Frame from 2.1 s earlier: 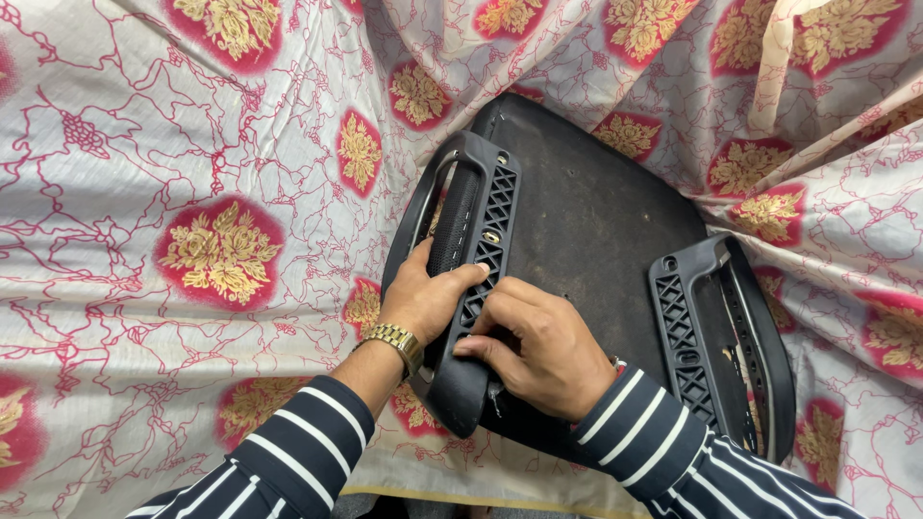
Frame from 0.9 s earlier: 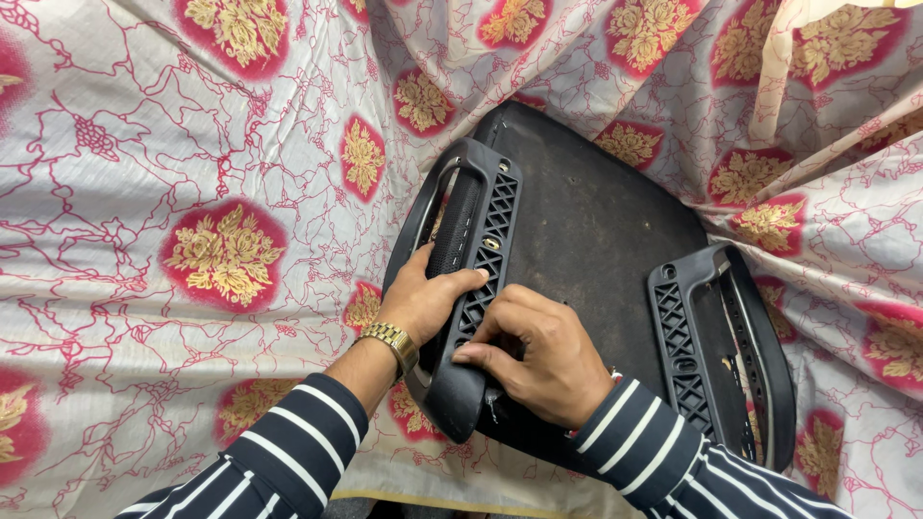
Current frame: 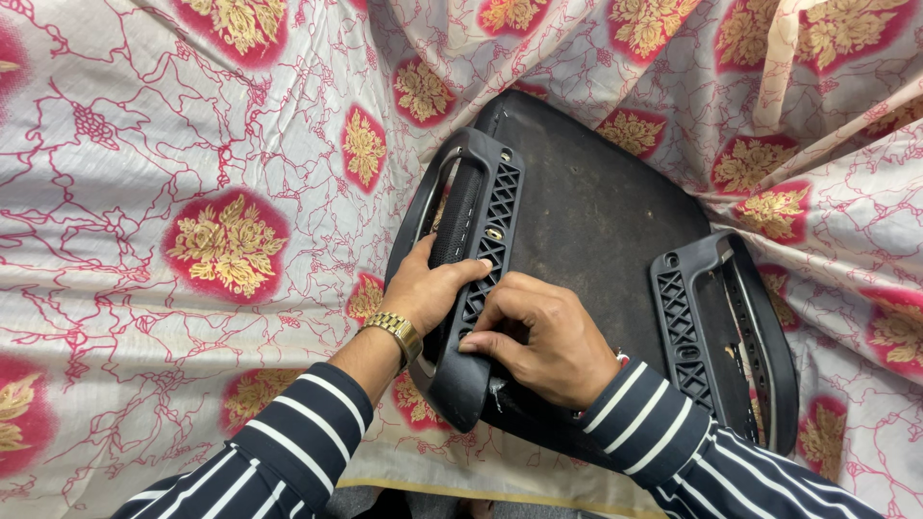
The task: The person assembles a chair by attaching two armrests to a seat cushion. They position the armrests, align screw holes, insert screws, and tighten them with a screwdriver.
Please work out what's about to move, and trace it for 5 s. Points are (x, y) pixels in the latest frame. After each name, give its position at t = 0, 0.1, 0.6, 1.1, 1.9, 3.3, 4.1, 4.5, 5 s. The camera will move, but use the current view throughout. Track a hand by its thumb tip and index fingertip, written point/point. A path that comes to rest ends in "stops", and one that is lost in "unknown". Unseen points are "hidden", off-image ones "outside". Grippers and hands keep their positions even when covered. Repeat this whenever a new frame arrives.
black plastic lattice armrest: (486, 254) (486, 253) (486, 255) (487, 253) (488, 256) (482, 271) (476, 275) (461, 279) (475, 262)
silver screw: hidden (471, 336) hidden hidden hidden (462, 360) stops
left hand: (483, 266)/(466, 247) (483, 265)/(467, 246) (484, 266)/(464, 247) (483, 264)/(454, 241) (486, 266)/(445, 239) (448, 234)/(470, 264) (425, 246)/(430, 261) (423, 248)/(431, 263) (429, 234)/(439, 240)
right hand: (468, 349)/(479, 331) (469, 355)/(476, 331) (467, 347)/(480, 334) (465, 349)/(470, 338) (471, 350)/(483, 338) (493, 291)/(513, 268) (483, 234)/(510, 216) (414, 228)/(419, 219) (423, 219)/(437, 223)

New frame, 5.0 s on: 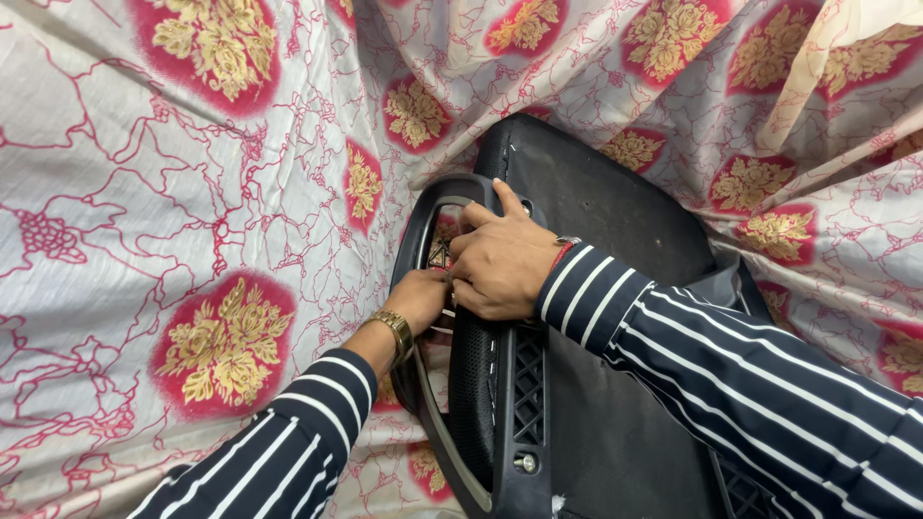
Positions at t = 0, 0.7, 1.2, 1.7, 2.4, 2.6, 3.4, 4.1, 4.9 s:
silver screw: hidden hidden hidden hidden (473, 226) (482, 230) (572, 247) (547, 225) hidden
left hand: (446, 283)/(456, 288) (444, 293)/(443, 256) (444, 299)/(440, 258) (443, 289)/(437, 259) (458, 217)/(468, 221) (469, 222)/(482, 233) (539, 272)/(474, 222) (539, 276)/(493, 235) (530, 276)/(485, 231)
right hand: (458, 291)/(470, 289) (465, 281)/(474, 286) (462, 283)/(471, 286) (463, 279)/(472, 280) (477, 279)/(475, 269) (513, 248)/(518, 227) (586, 240)/(580, 233) (561, 223)/(556, 211) (529, 226)/(543, 218)

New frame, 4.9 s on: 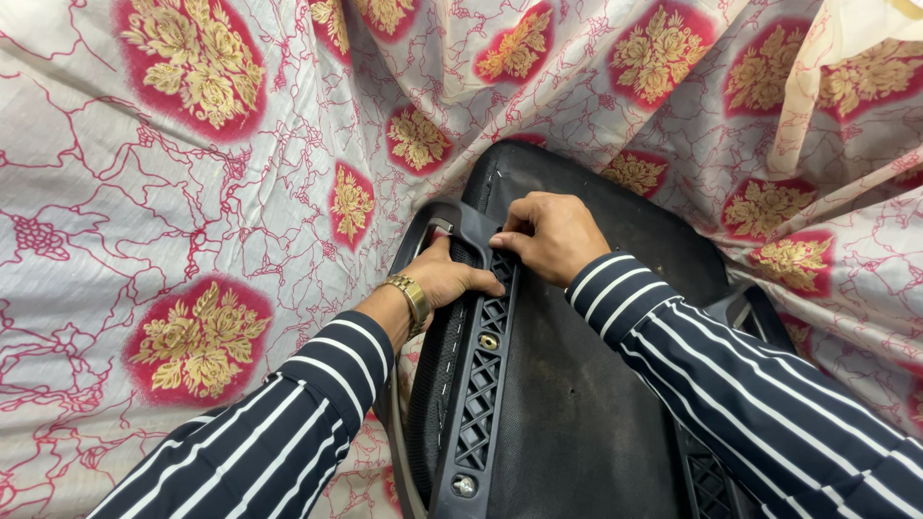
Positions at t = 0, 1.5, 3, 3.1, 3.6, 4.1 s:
left hand: (498, 288)/(465, 246) (495, 290)/(463, 250) (496, 276)/(470, 254) (496, 275)/(471, 253) (496, 274)/(475, 257) (492, 272)/(480, 259)
right hand: (498, 240)/(513, 233) (498, 238)/(504, 231) (487, 242)/(502, 237) (483, 237)/(505, 239) stops

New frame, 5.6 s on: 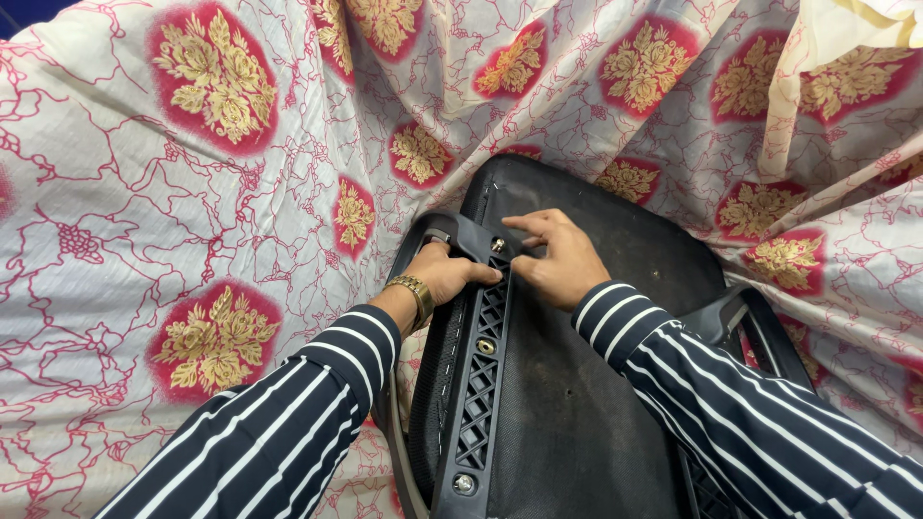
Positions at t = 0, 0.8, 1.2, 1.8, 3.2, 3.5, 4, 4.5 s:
right hand: (521, 260)/(514, 238) (488, 244)/(506, 237) (488, 245)/(502, 239) (487, 245)/(503, 238) (493, 248)/(503, 235) (479, 239)/(503, 245) (490, 241)/(505, 245) (490, 246)/(521, 255)

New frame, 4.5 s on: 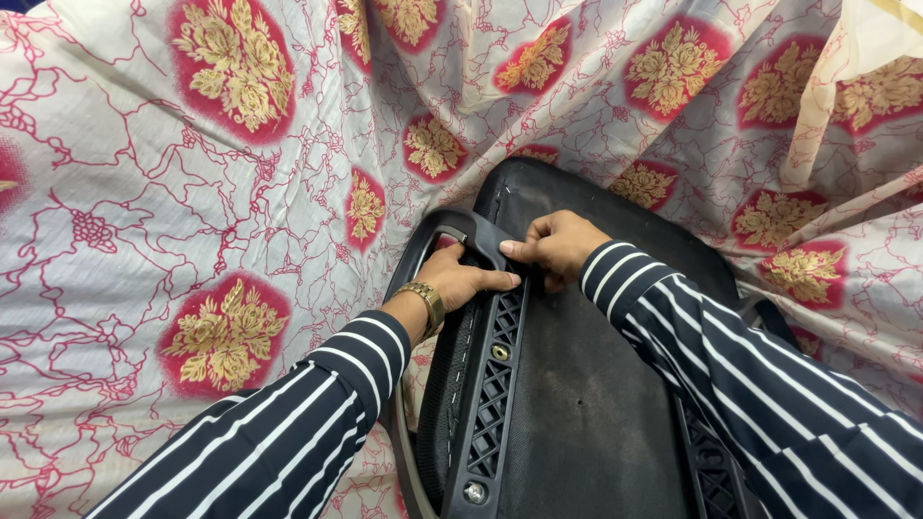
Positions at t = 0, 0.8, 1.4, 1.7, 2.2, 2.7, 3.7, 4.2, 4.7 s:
black plastic lattice armrest: (495, 359) (512, 351) (524, 341) (513, 349) (505, 352) stops
left hand: (513, 282)/(487, 262) (512, 246)/(481, 239) (485, 255)/(478, 259) (487, 253)/(472, 258) (508, 239)/(467, 252) (509, 243)/(466, 255) (503, 251)/(465, 250) stops
right hand: (505, 248)/(536, 258) (532, 223)/(522, 230) (532, 221)/(524, 228) (527, 232)/(532, 234) (523, 236)/(532, 241) (523, 247)/(526, 237) (512, 249)/(516, 247) (516, 247)/(517, 243) (509, 248)/(522, 247)

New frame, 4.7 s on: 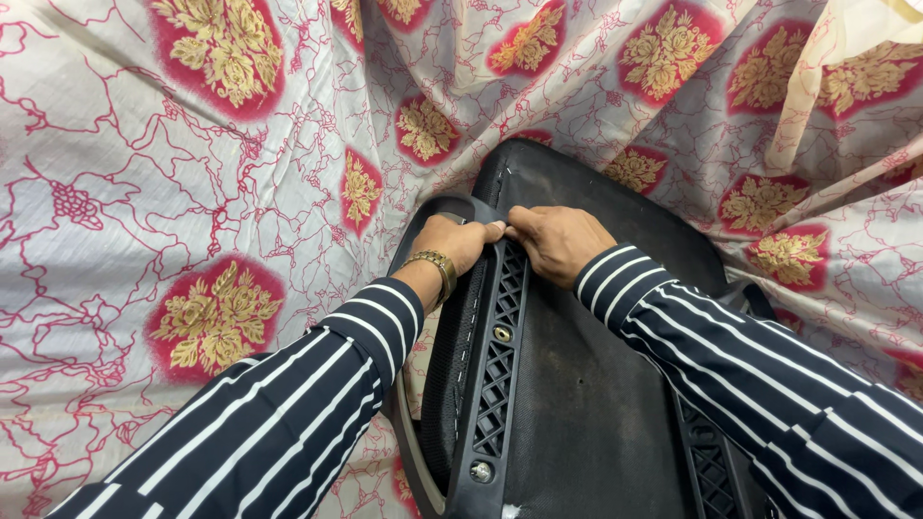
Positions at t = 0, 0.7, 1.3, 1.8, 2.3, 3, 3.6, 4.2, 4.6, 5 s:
left hand: (500, 229)/(463, 239) (497, 221)/(467, 238) (497, 219)/(472, 240) (498, 217)/(470, 240) (500, 217)/(473, 244) (498, 217)/(470, 241) (494, 210)/(469, 239) (494, 212)/(475, 242) (438, 205)/(464, 252) (475, 208)/(477, 254)
right hand: (508, 232)/(521, 231) (506, 230)/(523, 234) (509, 233)/(523, 227) (511, 231)/(523, 229) (517, 240)/(515, 226) (503, 231)/(515, 232) (504, 228)/(523, 236) (503, 229)/(515, 226) (476, 277)/(511, 226) (480, 316)/(493, 280)

